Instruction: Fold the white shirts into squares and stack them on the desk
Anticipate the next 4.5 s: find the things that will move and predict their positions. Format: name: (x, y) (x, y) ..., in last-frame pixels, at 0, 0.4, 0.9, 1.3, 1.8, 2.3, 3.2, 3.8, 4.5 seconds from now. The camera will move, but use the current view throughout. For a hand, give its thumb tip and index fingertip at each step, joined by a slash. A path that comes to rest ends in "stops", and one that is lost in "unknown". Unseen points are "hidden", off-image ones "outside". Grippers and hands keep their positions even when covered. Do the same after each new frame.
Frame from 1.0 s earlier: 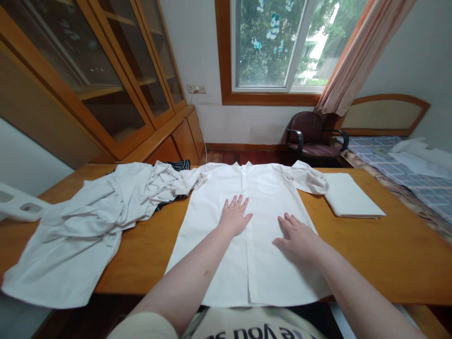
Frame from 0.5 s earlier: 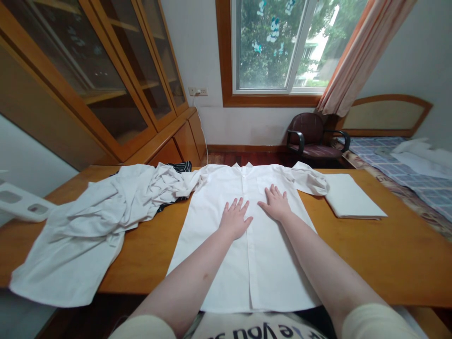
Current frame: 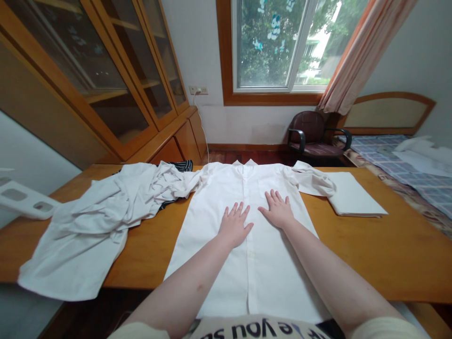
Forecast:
left hand: (253, 224)/(249, 206) (254, 223)/(249, 211) (245, 201)/(239, 189) unknown

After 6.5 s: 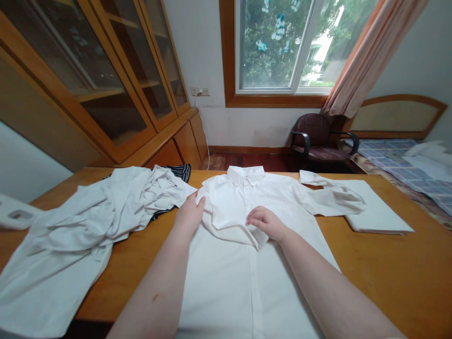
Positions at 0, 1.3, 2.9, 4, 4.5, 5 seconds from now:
left hand: (203, 197)/(199, 193) (183, 201)/(185, 190) (186, 211)/(195, 196) (183, 205)/(188, 206) (187, 201)/(188, 205) (195, 205)/(194, 203)
right hand: (248, 220)/(246, 226) (250, 224)/(257, 231) (293, 188)/(283, 198) (286, 218)/(291, 222) (285, 223)/(291, 227) (285, 227)/(290, 230)

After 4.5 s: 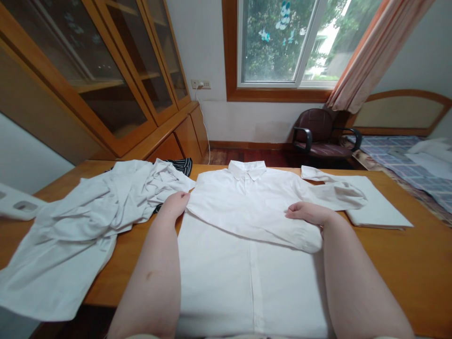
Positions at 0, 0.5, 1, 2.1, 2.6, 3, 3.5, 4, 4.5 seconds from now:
left hand: (189, 195)/(190, 198) (196, 199)/(196, 196) (212, 201)/(210, 189) (189, 197)/(186, 204) (189, 203)/(186, 207) (186, 211)/(185, 211) (219, 199)/(212, 185) (221, 201)/(209, 185) (216, 195)/(210, 184)
right hand: (286, 217)/(291, 221) (286, 221)/(291, 224) (285, 222)/(292, 227) (282, 219)/(289, 224) (283, 220)/(290, 224) (289, 229)/(293, 226) (288, 229)/(291, 226) (284, 223)/(290, 225) (284, 222)/(289, 223)

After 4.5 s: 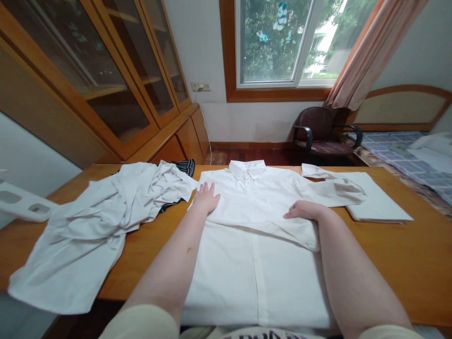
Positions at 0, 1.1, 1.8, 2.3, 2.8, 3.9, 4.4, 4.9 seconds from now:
left hand: (218, 195)/(212, 184) (223, 185)/(209, 175) (223, 185)/(210, 175) (223, 185)/(210, 175) (223, 185)/(211, 175) (218, 187)/(211, 177) (207, 179)/(208, 176) (208, 184)/(211, 176)
right hand: (285, 218)/(290, 220) (284, 215)/(291, 219) (314, 239)/(312, 236) (320, 245)/(327, 250) (277, 239)/(274, 219) (283, 245)/(282, 221) (212, 237)/(214, 210) (205, 240)/(208, 214)

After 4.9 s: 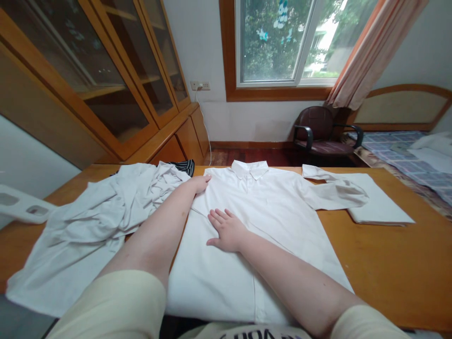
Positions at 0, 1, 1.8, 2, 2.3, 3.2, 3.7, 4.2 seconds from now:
left hand: (208, 184)/(212, 177) (196, 192)/(196, 197) (199, 196)/(201, 191) (196, 197)/(195, 196) (192, 201)/(192, 203) (198, 196)/(198, 196) (197, 196)/(196, 189) (198, 198)/(199, 188)
right hand: (206, 242)/(208, 215) (210, 236)/(209, 218) (213, 238)/(209, 218) (213, 238)/(209, 218) (218, 228)/(215, 220) (221, 224)/(223, 225) stops

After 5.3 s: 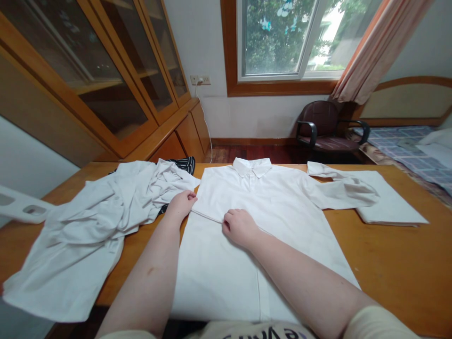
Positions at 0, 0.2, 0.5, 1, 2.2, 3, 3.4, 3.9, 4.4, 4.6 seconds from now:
left hand: (196, 199)/(195, 197) (195, 196)/(196, 194) (195, 196)/(200, 192) (219, 203)/(221, 190) unknown
right hand: (225, 223)/(226, 225) (225, 223)/(226, 225) (225, 222)/(226, 225) (222, 223)/(226, 224) (308, 195)/(310, 188) (335, 189)/(342, 175) (291, 204)/(299, 183) (302, 199)/(298, 196) (294, 207)/(286, 204) (288, 213)/(281, 203)

